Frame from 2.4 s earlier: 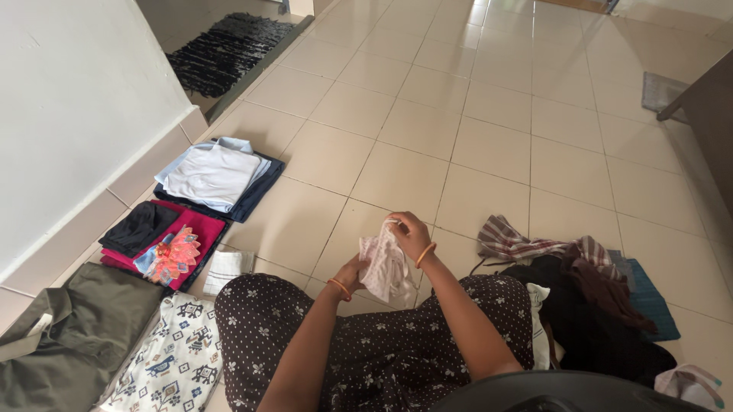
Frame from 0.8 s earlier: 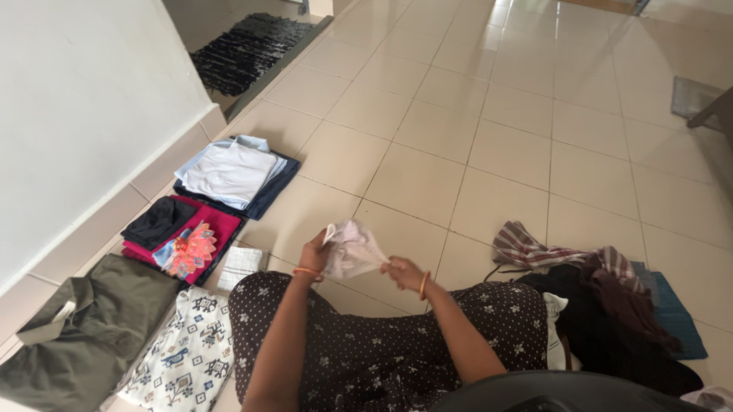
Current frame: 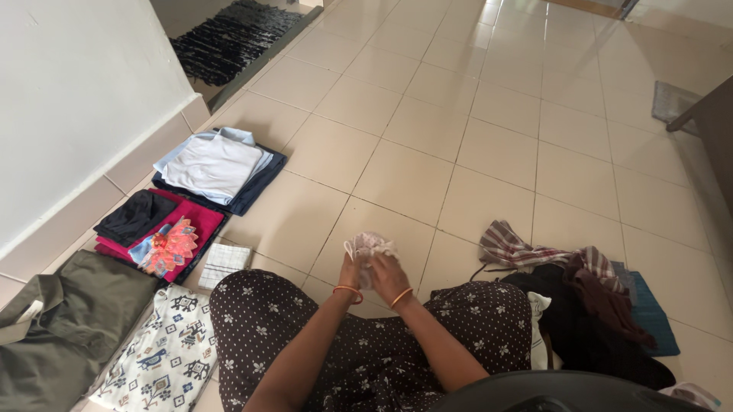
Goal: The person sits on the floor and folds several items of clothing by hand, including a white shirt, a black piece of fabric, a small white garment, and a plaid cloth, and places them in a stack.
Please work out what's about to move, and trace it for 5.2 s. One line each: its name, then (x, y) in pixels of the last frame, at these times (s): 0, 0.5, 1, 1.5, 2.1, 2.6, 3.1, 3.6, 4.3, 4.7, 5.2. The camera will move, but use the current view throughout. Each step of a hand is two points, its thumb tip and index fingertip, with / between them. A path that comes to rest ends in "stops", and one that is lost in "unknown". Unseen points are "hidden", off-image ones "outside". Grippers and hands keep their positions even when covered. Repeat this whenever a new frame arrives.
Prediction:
small pale pink garment: (370, 252) (360, 253) (357, 247) (174, 201) (133, 211) (138, 215) stops
left hand: (363, 256)/(361, 250) (361, 256)/(360, 251) (359, 254)/(351, 235) (174, 198)/(157, 190) (172, 209)/(145, 202) (198, 200)/(184, 198) (369, 269)/(367, 257) (358, 283)/(358, 276) (357, 285)/(358, 278) (351, 272)/(348, 265) (354, 272)/(353, 265)
right hand: (371, 270)/(369, 260) (373, 266)/(380, 245) (362, 279)/(365, 250) (350, 270)/(355, 250) (343, 273)/(348, 252) (342, 269)/(346, 248) (348, 283)/(360, 269) (479, 249)/(494, 241) (479, 245)/(484, 236) (406, 260)/(410, 241) (453, 270)/(461, 259)

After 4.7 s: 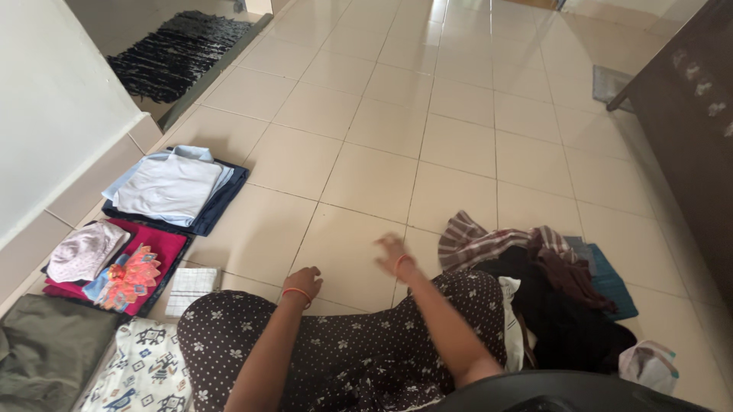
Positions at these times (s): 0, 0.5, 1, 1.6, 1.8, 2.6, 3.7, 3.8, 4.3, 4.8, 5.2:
brown and red plaid cloth: (498, 241) (498, 241) (481, 246) (309, 231) (310, 228) (337, 248) (359, 259) (354, 256) (332, 247) (342, 222) (326, 244)
left hand: (319, 281)/(316, 274) (323, 280)/(321, 274) (325, 280)/(323, 271) (285, 239)/(277, 235) (303, 252)/(291, 240) (346, 285)/(340, 275) (312, 257)/(315, 254) (300, 249)/(301, 247) (238, 228)/(236, 223) (174, 232)/(178, 228) (194, 211)/(202, 216)
right hand: (373, 261)/(375, 243) (420, 265)/(426, 254) (413, 243)/(420, 241) (338, 277)/(339, 268) (373, 285)/(375, 279) (356, 274)/(345, 259) (432, 192)/(428, 189) (435, 187)/(431, 184) (460, 174)/(457, 172) (520, 165)/(515, 162) (441, 161)/(446, 161)

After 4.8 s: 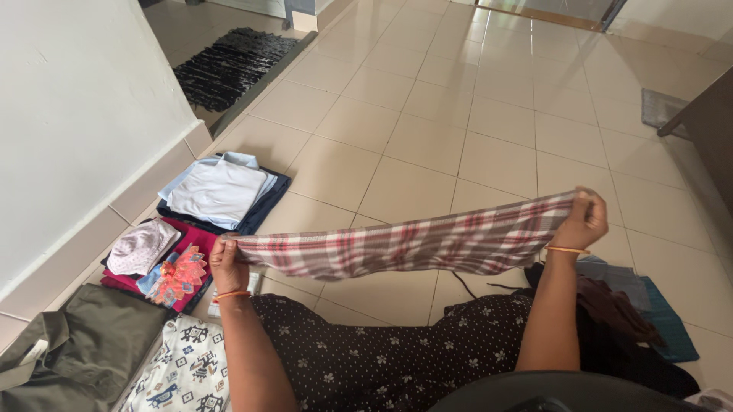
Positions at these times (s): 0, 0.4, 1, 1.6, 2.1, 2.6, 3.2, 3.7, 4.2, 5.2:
brown and red plaid cloth: (401, 244) (377, 266) (375, 284) (381, 293) (385, 315) (384, 319) (393, 242) (376, 262) (418, 225) (368, 257)
left hand: (232, 241)/(235, 237) (247, 221)/(254, 226) (374, 251)/(372, 251) (358, 264)/(359, 255) (374, 284)/(377, 266) (353, 274)/(348, 273) (318, 195)/(327, 191) (306, 194)/(312, 193) (358, 176)/(359, 172) (372, 269)/(355, 253)
right hand: (582, 194)/(577, 191) (491, 185)/(496, 185) (385, 236)/(387, 233) (388, 290)/(386, 285) (362, 372)/(353, 365) (368, 371)/(362, 369) (471, 236)/(471, 227) (462, 231)/(459, 225) (495, 212)/(495, 204) (384, 265)/(393, 242)

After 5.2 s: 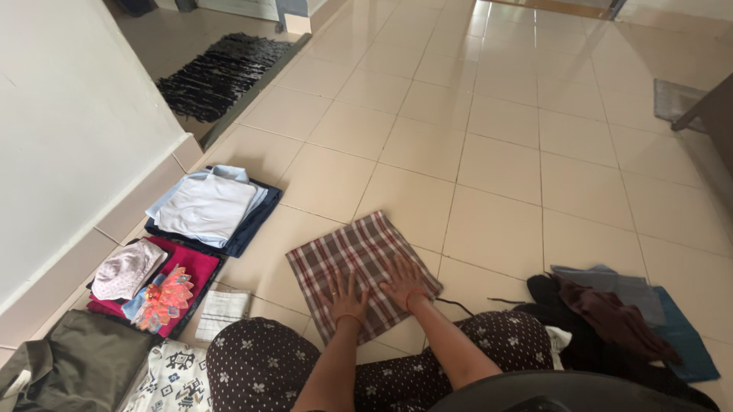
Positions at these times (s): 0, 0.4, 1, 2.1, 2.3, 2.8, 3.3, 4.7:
brown and red plaid cloth: (363, 272) (360, 272) (367, 278) (370, 269) (370, 269) (370, 269) (370, 269) (375, 288)
left hand: (366, 286)/(349, 269) (346, 275)/(331, 255) (374, 298)/(365, 276) (347, 236)/(336, 220) (342, 230)/(329, 216) (340, 227)/(325, 216) (354, 258)/(337, 242) (322, 330)/(313, 315)
right hand: (379, 281)/(389, 256) (406, 278)/(429, 263) (388, 281)/(399, 261) (366, 236)/(377, 216) (375, 229)/(390, 212) (401, 236)/(417, 220) (387, 251)/(403, 233) (436, 314)/(446, 300)

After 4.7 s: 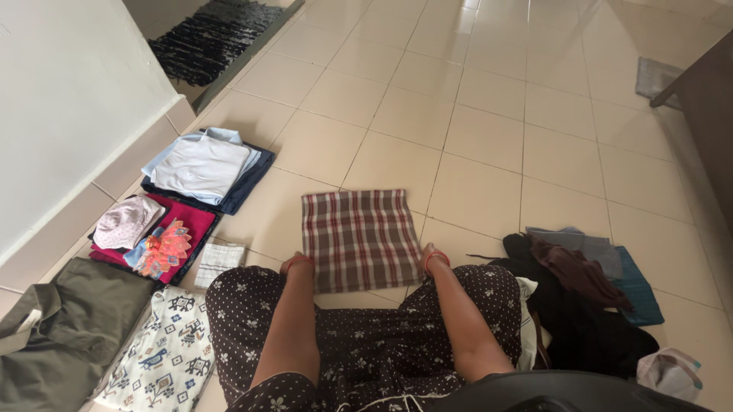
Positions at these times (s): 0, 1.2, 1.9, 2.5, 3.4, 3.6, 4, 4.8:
brown and red plaid cloth: (361, 240) (358, 244) (363, 180) (358, 237) stops
left hand: (311, 275)/(302, 264) (309, 229)/(292, 224) (308, 181)/(307, 171) (305, 257)/(301, 249) (318, 213)/(315, 210) (319, 215)/(314, 206) (363, 229)/(354, 212) (355, 227)/(339, 207)
right hand: (416, 261)/(426, 250) (398, 232)/(411, 216) (427, 180)/(424, 175) (426, 251)/(415, 250) (399, 207)/(398, 202) (397, 206)/(395, 201) (357, 226)/(361, 206) (389, 210)/(396, 194)

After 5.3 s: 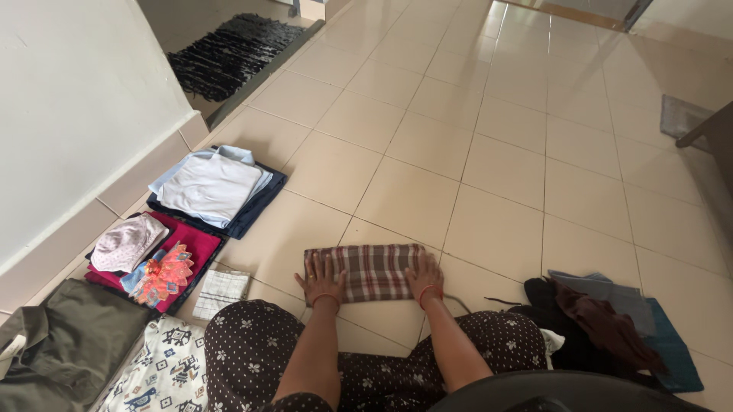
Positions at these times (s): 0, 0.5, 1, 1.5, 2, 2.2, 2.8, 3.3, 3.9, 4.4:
brown and red plaid cloth: (368, 272) (369, 275) (384, 278) (364, 277) stops
left hand: (344, 272)/(328, 255) (386, 295)/(377, 269) (377, 274)/(381, 256) (336, 261)/(331, 257) (347, 288)/(338, 262) (349, 286)/(339, 259) (328, 293)/(336, 269) (367, 275)/(359, 252) (341, 269)/(331, 251) (354, 293)/(336, 269)
right hand: (405, 266)/(423, 246) (413, 278)/(431, 269) (425, 265)/(437, 251) (339, 294)/(339, 278) (389, 298)/(388, 279) (382, 318)/(376, 287) (386, 313)/(378, 290) (359, 273)/(369, 249) (376, 280)/(396, 259) (363, 297)/(383, 273)

